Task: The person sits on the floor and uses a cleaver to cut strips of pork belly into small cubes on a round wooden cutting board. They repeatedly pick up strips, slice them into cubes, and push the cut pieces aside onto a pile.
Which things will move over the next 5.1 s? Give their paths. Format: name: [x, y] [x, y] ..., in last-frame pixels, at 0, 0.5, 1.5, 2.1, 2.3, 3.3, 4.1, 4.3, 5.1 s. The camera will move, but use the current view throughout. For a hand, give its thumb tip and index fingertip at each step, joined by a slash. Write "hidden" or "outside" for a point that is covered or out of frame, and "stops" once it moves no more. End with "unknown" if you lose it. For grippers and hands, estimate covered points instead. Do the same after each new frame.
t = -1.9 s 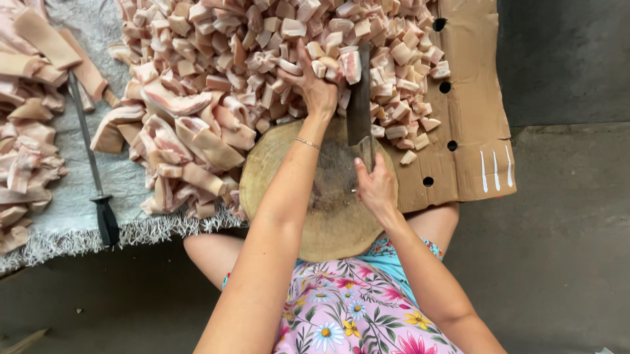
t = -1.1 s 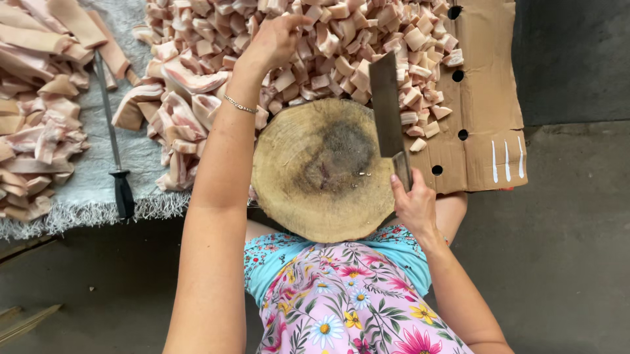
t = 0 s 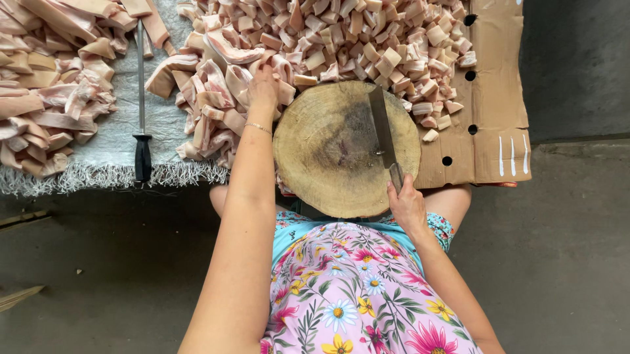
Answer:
metal cleaver: [383, 134] [392, 126] [393, 89] [391, 93] [366, 103] [373, 114] [378, 99] [342, 126] [334, 152]
thin pork belly strip: [270, 65] [263, 68] [341, 136] [340, 134] [340, 136] [337, 142] [339, 141] [340, 141] [337, 136]
left hand: [272, 79]/[269, 68] [258, 81]/[254, 76] [316, 142]/[314, 135] [320, 142]/[321, 135] [319, 142]/[320, 134] [325, 143]/[324, 141] [333, 142]/[330, 139] [333, 141]/[330, 138] [251, 123]/[253, 101]
right hand: [389, 183]/[402, 176] [394, 176]/[406, 174] [383, 164]/[397, 155] [390, 158]/[401, 154] [370, 164]/[383, 157] [384, 165]/[394, 163] [383, 166]/[393, 161] [358, 176]/[371, 171] [363, 194]/[371, 187]

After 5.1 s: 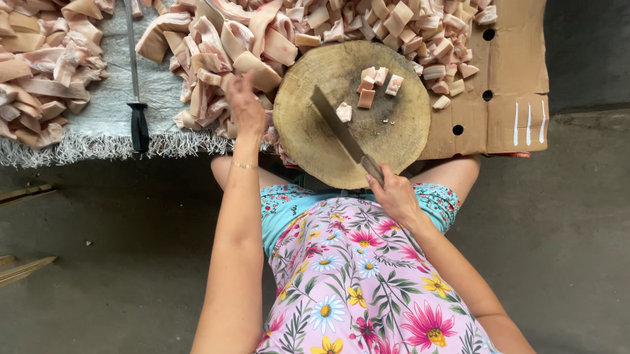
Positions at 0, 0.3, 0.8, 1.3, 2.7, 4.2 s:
metal cleaver: [341, 130] [392, 106] [389, 103] [388, 99] [361, 108] [354, 103]
short thick pork belly strip: hidden [248, 69] [307, 104] [351, 116] [347, 122] [345, 120]
bunch of pork cubes: [375, 85] [399, 81] [394, 87] stops
left hand: [251, 99]/[252, 75] [256, 80]/[251, 63] [295, 108]/[298, 77] [333, 115]/[321, 109] [340, 122]/[334, 117] [339, 119]/[334, 113]
right hand: [371, 175]/[380, 167] [402, 160]/[414, 156] [399, 156]/[411, 151] [397, 155]/[409, 152] [376, 158]/[390, 155] [369, 159]/[381, 155]

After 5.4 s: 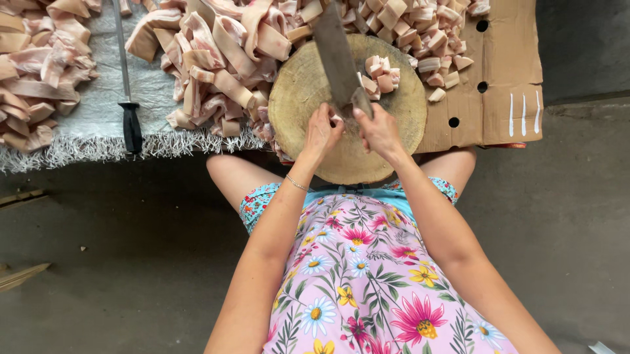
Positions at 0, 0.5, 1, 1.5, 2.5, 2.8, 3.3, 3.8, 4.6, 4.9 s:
metal cleaver: [338, 59] [432, 55] [485, 42] [479, 61] [394, 92] [399, 86] [402, 76] [424, 52] [424, 50] [366, 87]
bunch of pork cubes: [380, 77] [380, 76] [408, 57] hidden hidden hidden hidden hidden hidden hidden
wide pork belly strip: hidden hidden hidden hidden [266, 22] [251, 29] [344, 103] [345, 106] [341, 109] [335, 111]
left hand: [339, 121]/[332, 112] [365, 105]/[350, 69] [416, 86]/[397, 36] [382, 7]/outside [261, 47]/[257, 14] [254, 47]/[239, 17] [328, 115]/[321, 100] [328, 111]/[318, 104] [325, 111]/[317, 107] [323, 109]/[314, 106]
right hand: [358, 112]/[364, 114] [425, 110]/[420, 115] [459, 105]/[463, 111] [466, 114]/[470, 116] [396, 146]/[410, 140] [400, 142]/[413, 136] [399, 135]/[410, 138] [397, 139]/[413, 129] [395, 132]/[408, 126] [379, 139]/[390, 140]

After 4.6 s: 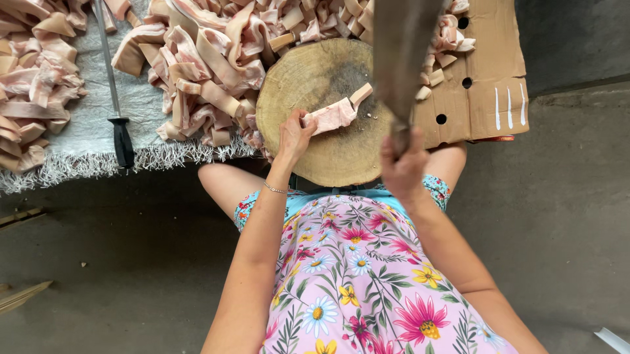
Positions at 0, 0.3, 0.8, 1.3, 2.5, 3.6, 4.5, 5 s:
metal cleaver: [404, 57] [352, 94] [402, 57] [325, 93] [371, 60] [336, 103] [325, 102] [354, 76]
wide pork belly strip: [330, 117] [324, 120] [332, 109] [315, 111] [335, 111] [336, 123] [331, 120] [341, 109]
bunch of pork chunks: hidden hidden [346, 74] [346, 74] [346, 74] [346, 74] [346, 74] [374, 60]
left hand: [314, 121]/[306, 117] [312, 119]/[303, 116] [320, 115]/[314, 107] [303, 115]/[299, 111] [326, 111]/[324, 107] [332, 116]/[326, 105] [328, 116]/[326, 107] [345, 113]/[337, 103]
right hand: [382, 138]/[395, 131] [369, 145]/[380, 144] [390, 135]/[405, 121] [347, 146]/[359, 135] [385, 133]/[396, 129] [351, 156]/[366, 147] [348, 157]/[362, 151] [380, 123]/[392, 115]

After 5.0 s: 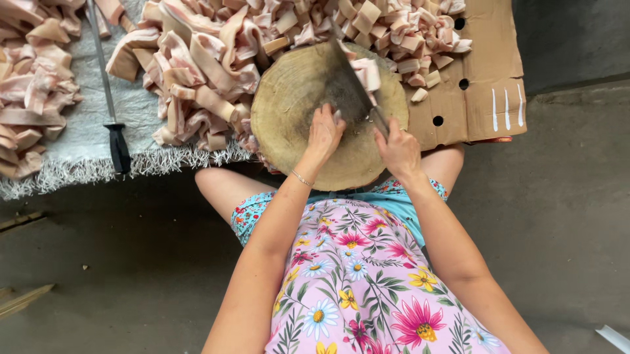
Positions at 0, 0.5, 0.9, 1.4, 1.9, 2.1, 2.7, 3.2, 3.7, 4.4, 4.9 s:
metal cleaver: [349, 84] [443, 45] [394, 80] [402, 80] [381, 92] [379, 87] [354, 87] [340, 93] [341, 69] [329, 101] [325, 104]
tapered pork belly strip: hidden hidden [244, 36] [229, 25] [332, 107] [332, 109] [323, 116] [325, 116] [325, 116] [330, 114] [330, 113]
left hand: [341, 120]/[333, 110] [363, 70]/[363, 55] [251, 54]/[243, 36] [245, 48]/[249, 52] [308, 99]/[309, 105] [306, 113]/[301, 113] [301, 120]/[298, 117] [305, 120]/[302, 118] [308, 118]/[307, 117] [311, 116]/[309, 115] [309, 118]/[313, 114]
right hand: [376, 130]/[389, 122] [434, 114]/[441, 113] [398, 135]/[408, 133] [402, 136]/[415, 137] [388, 146]/[399, 141] [385, 142]/[396, 137] [368, 138]/[380, 134] [356, 145]/[371, 139] [358, 145]/[371, 136] [350, 152]/[363, 144] [350, 154]/[364, 146]

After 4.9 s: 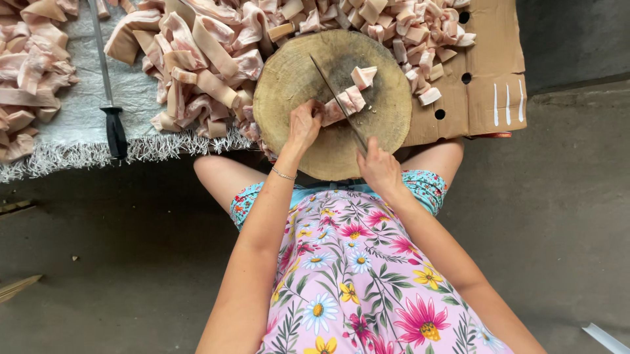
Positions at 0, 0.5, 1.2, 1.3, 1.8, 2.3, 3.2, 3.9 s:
metal cleaver: [335, 96] [349, 83] [349, 84] [349, 62] [341, 88] [330, 120] [402, 80] [404, 79]
long pork belly strip: hidden hidden hidden hidden hidden hidden [267, 34] [362, 102]
left hand: [317, 111]/[320, 107] [321, 108]/[319, 106] [320, 108]/[320, 104] [321, 109]/[321, 103] [323, 108]/[324, 105] [284, 98]/[280, 85] [263, 37]/[256, 23] [327, 109]/[340, 95]
right hand: [357, 149]/[371, 142] [368, 138]/[378, 135] [368, 139]/[378, 137] [370, 135]/[381, 131] [358, 145]/[367, 143] [361, 168]/[370, 159] [400, 136]/[412, 135] [403, 135]/[411, 134]

